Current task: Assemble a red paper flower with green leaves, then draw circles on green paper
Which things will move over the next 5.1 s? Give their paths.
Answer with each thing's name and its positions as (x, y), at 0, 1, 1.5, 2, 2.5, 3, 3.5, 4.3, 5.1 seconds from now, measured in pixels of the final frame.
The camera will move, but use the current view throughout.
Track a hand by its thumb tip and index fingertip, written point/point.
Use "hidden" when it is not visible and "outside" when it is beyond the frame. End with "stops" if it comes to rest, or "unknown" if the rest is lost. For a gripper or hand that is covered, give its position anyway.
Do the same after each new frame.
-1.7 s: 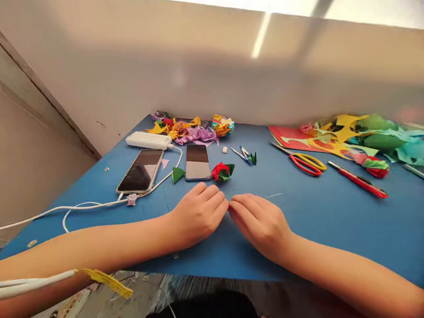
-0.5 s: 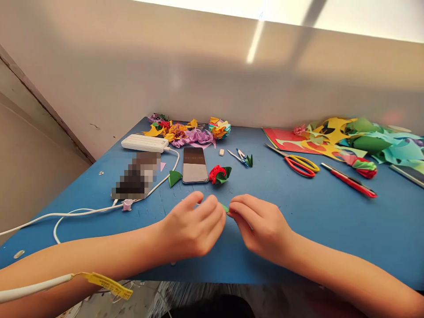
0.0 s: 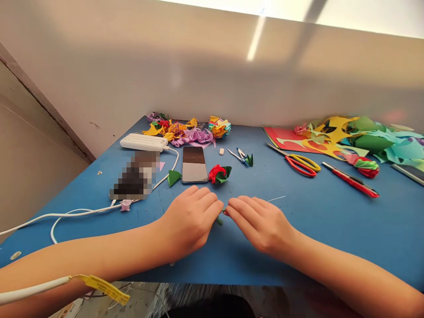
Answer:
folded green paper leaf: (221, 216) (226, 207) (223, 205) (224, 207) (222, 204) (223, 203) (224, 203) (226, 204) (227, 208)
left hand: (215, 211)/(220, 212) (222, 215)/(220, 214) (223, 220)/(222, 215) (222, 217)/(223, 216) (222, 219)/(222, 216) (222, 220)/(222, 215) (223, 217)/(224, 213) (220, 215)/(221, 214) (217, 214)/(220, 213)

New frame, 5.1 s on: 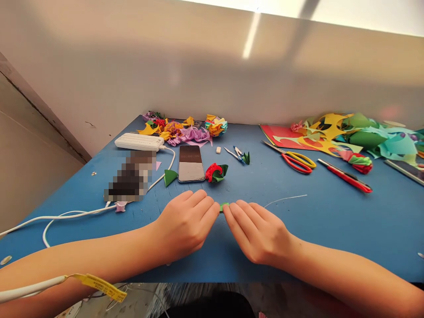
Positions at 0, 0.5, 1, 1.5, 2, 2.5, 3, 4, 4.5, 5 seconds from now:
folded green paper leaf: (223, 207) (223, 207) (223, 207) (221, 207) (222, 203) (224, 201) (218, 186) (223, 191) (225, 196) (228, 209)
thin metal wire: (273, 202) (273, 208) (278, 212) (279, 210) (288, 214) (292, 216) (298, 193) (274, 178) (265, 172) (265, 172)
left hand: (214, 213)/(216, 212) (217, 215)/(215, 213) (214, 208)/(213, 211) (213, 205)/(217, 210) (215, 207)/(219, 207) (222, 205)/(219, 207) (214, 193)/(208, 195) (214, 190)/(216, 191) (216, 197)/(220, 199) (220, 206)/(227, 209)
right hand: (231, 221)/(225, 210) (228, 221)/(222, 210) (230, 220)/(223, 210) (231, 225)/(221, 214) (230, 224)/(223, 213) (232, 225)/(224, 213) (241, 199)/(235, 194) (240, 182)/(237, 175) (230, 205)/(234, 204) (229, 212)/(228, 207)

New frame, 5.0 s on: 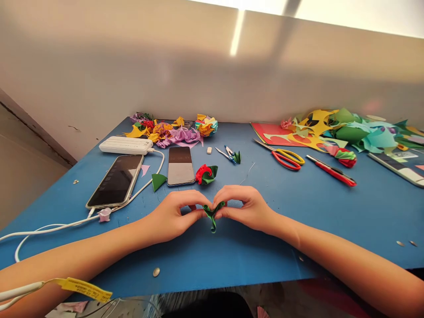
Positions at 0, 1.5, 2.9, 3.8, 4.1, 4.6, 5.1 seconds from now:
red paper flower: (205, 175) (215, 178) (218, 173) (214, 179) (225, 188) (214, 219) (214, 226)
folded green paper leaf: (213, 214) (237, 185) (234, 187) (226, 193) (225, 199) (221, 213) (221, 216)
left hand: (207, 210)/(214, 212) (216, 189)/(219, 177) (219, 173)/(224, 168) (214, 178)/(213, 182) (224, 188)/(218, 195) (222, 199)/(215, 205) (215, 204)/(213, 212)
right hand: (216, 216)/(214, 211) (236, 181)/(235, 179) (231, 183)/(229, 186) (235, 174)/(228, 174) (229, 191)/(232, 191) (229, 202)/(225, 202) (230, 207)/(221, 203)

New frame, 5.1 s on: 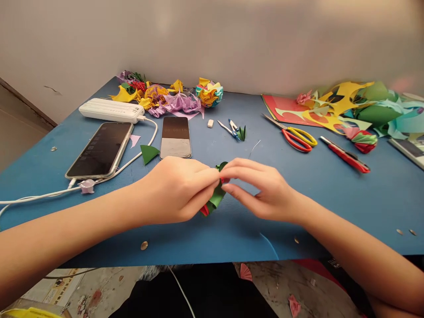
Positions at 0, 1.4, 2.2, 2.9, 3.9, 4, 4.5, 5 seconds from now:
red paper flower: (207, 206) (205, 206) (206, 210) (205, 210) hidden hidden (215, 186) (213, 185)
folded green paper leaf: (216, 196) (219, 205) (217, 206) (215, 205) (218, 218) (216, 216) (215, 211) (214, 207)
left hand: (211, 183)/(207, 191) (209, 187)/(207, 202) (206, 195)/(206, 199) (207, 194)/(207, 196) (209, 204)/(200, 209) (213, 205)/(201, 210) (208, 203)/(208, 207) (207, 200)/(212, 196)
right hand: (228, 187)/(218, 182) (217, 189)/(220, 189) (221, 191)/(218, 193) (222, 193)/(217, 194) (226, 207)/(216, 208) (226, 205)/(219, 204) (227, 204)/(219, 205) (228, 198)/(222, 197)

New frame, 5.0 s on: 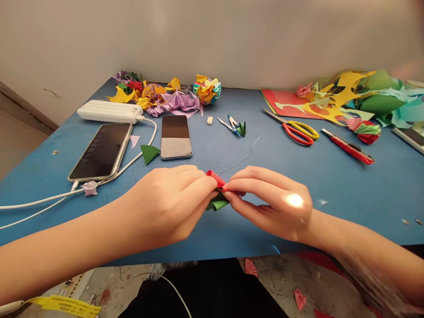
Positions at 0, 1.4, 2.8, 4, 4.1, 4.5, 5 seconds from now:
red paper flower: (215, 181) (222, 185) (214, 175) (208, 187) (206, 190) (212, 212) (210, 212)
folded green paper leaf: (217, 203) (225, 203) (228, 181) (219, 195) (216, 200) (219, 220) (220, 215)
thin metal wire: (233, 166) (233, 166) (226, 138) (224, 146) stops
left hand: (210, 196)/(215, 193) (206, 191)/(206, 195) (211, 150)/(222, 158) (219, 187)/(216, 186) (213, 191)/(214, 193) (217, 196)/(217, 214) (216, 192)/(212, 209)
right hand: (231, 194)/(225, 193) (234, 191)/(226, 192) (234, 173)/(232, 168) (226, 188)/(222, 188) (226, 191)/(219, 191) (223, 206)/(226, 204) (228, 194)/(224, 200)

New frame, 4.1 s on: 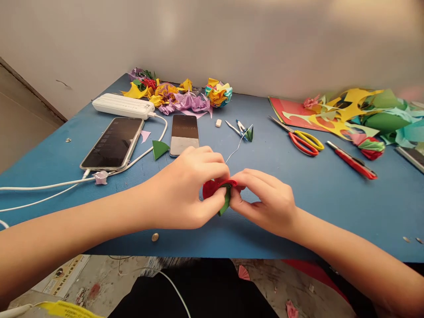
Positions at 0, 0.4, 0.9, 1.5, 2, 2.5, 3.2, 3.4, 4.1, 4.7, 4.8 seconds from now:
red paper flower: (217, 188) (222, 210) (220, 209) (221, 210) (218, 222) (218, 226) (218, 227) (218, 228) (234, 199) (234, 202) (219, 233)
folded green paper leaf: (225, 199) (229, 218) (230, 213) (229, 211) (230, 221) (230, 223) (232, 221) (232, 221) (229, 225) (229, 226) (230, 228)
left hand: (224, 190)/(225, 192) (228, 194)/(227, 212) (228, 191)/(222, 207) (227, 194)/(220, 203) (225, 201)/(218, 213) (224, 201)/(218, 213) (225, 201)/(217, 214) (225, 201)/(216, 214) (225, 203)/(219, 212) (226, 203)/(216, 216) (222, 205)/(216, 219)
right hand: (234, 192)/(229, 190) (233, 205)/(236, 204) (238, 194)/(234, 199) (243, 201)/(225, 196) (239, 207)/(232, 213) (236, 207)/(230, 211) (239, 206)/(231, 208) (241, 208)/(232, 209) (237, 204)/(236, 207) (239, 206)/(233, 210) (238, 206)/(233, 210)

